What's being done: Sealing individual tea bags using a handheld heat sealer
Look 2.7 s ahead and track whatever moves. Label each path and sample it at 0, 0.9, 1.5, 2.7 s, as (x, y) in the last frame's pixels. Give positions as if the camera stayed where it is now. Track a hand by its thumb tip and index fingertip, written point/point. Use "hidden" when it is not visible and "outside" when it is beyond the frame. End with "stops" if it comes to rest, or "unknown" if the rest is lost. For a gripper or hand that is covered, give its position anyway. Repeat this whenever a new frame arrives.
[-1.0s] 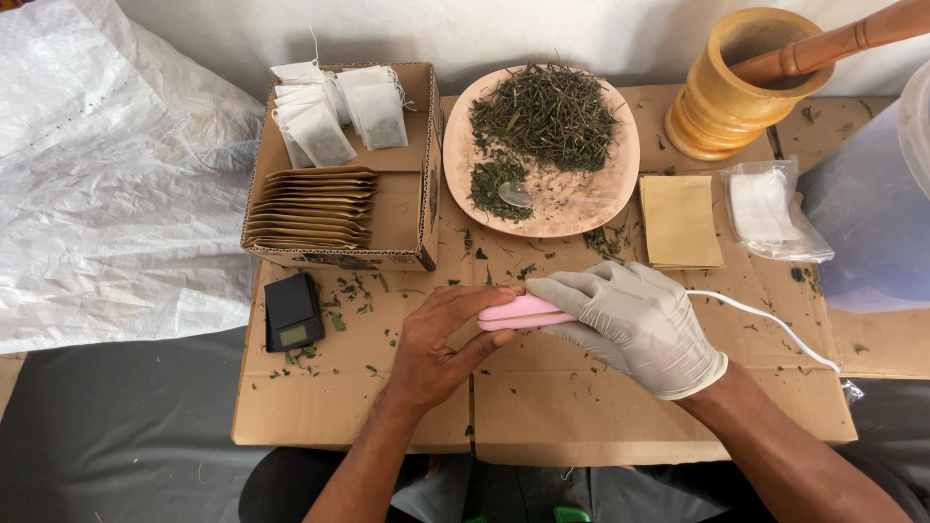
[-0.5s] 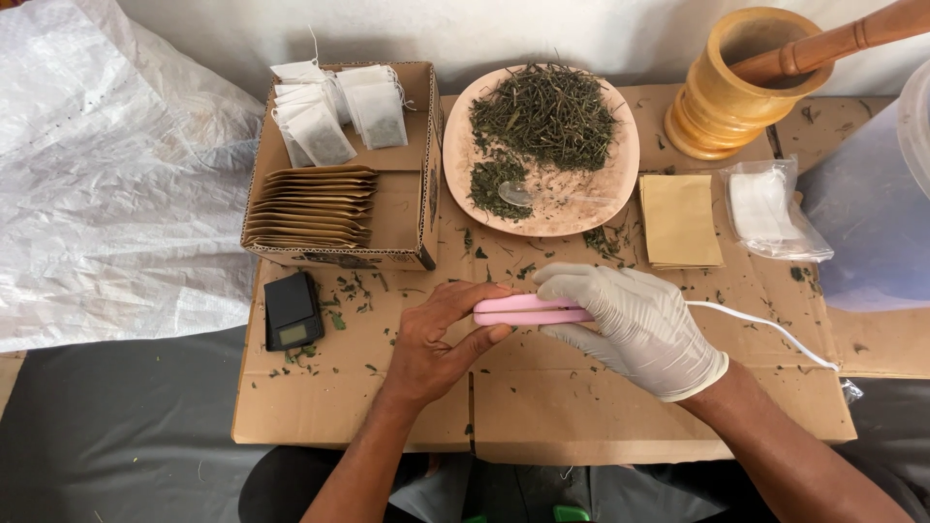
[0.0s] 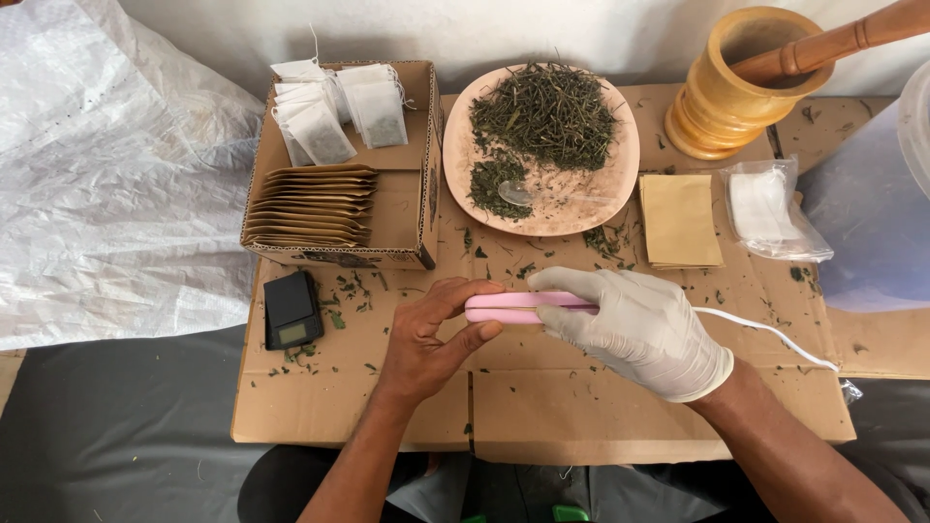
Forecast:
pink handheld heat sealer: (530, 307) (534, 308) (537, 310) (551, 290)
left hand: (499, 324)/(494, 287) (502, 324)/(497, 286) (511, 328)/(508, 289) (496, 306)/(509, 306)
right hand: (558, 312)/(536, 292) (552, 327)/(555, 279) (546, 326)/(542, 294) (561, 310)/(560, 282)

